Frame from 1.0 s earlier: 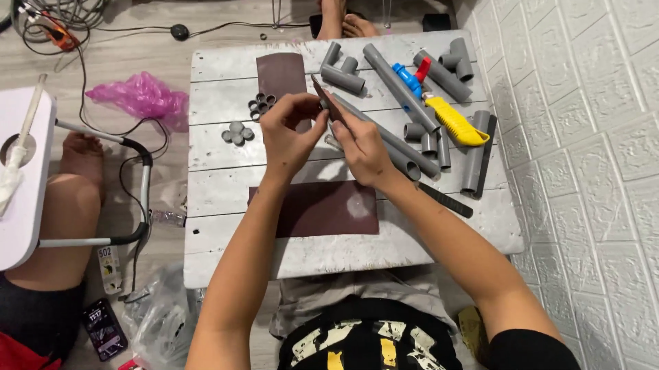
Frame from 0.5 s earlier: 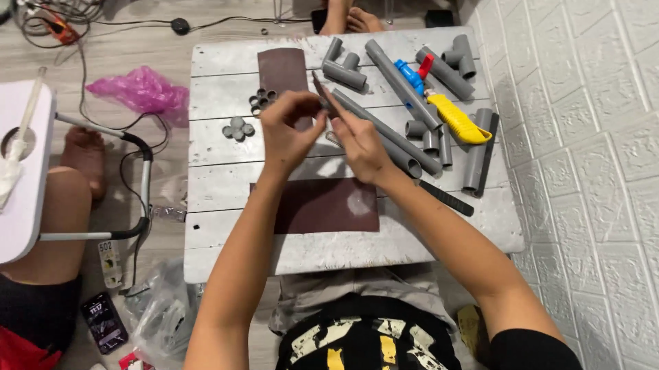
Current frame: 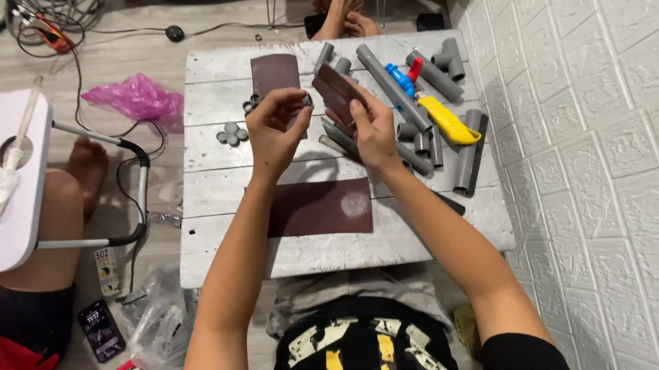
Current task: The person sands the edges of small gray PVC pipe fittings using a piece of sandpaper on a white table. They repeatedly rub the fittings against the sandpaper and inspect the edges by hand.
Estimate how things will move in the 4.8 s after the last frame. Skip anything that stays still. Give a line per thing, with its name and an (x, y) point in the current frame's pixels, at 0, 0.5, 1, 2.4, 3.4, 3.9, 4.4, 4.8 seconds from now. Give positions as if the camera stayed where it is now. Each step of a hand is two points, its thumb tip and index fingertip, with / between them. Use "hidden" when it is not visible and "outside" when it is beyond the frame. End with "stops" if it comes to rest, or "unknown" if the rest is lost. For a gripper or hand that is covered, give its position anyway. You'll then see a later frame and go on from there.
folded brown sandpaper: (338, 95) (334, 96) (324, 114) (323, 115) (319, 112) stops
small gray PVC ring: (307, 101) (310, 107) (314, 109) stops
left hand: (311, 111)/(304, 98) (314, 114)/(306, 102) (316, 114)/(310, 106) (321, 118)/(315, 105) stops
right hand: (352, 103)/(335, 85) (346, 110)/(336, 90) (326, 126)/(319, 99) (330, 133)/(323, 96) (326, 133)/(319, 94) (326, 133)/(319, 93) (331, 126)/(323, 85) (328, 130)/(320, 94)

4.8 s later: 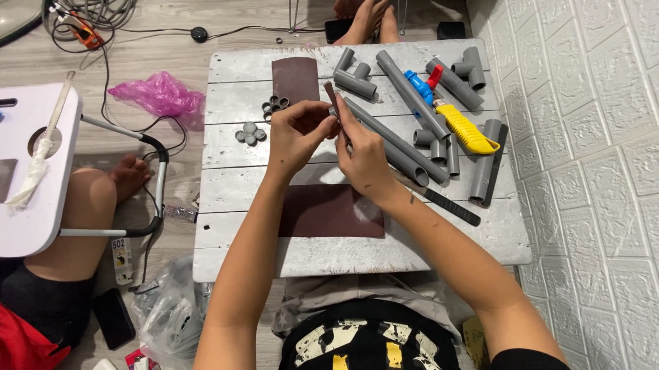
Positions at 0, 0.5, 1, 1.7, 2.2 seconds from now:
small gray PVC ring: (333, 111) (329, 112) (329, 107) (326, 102) (322, 102)

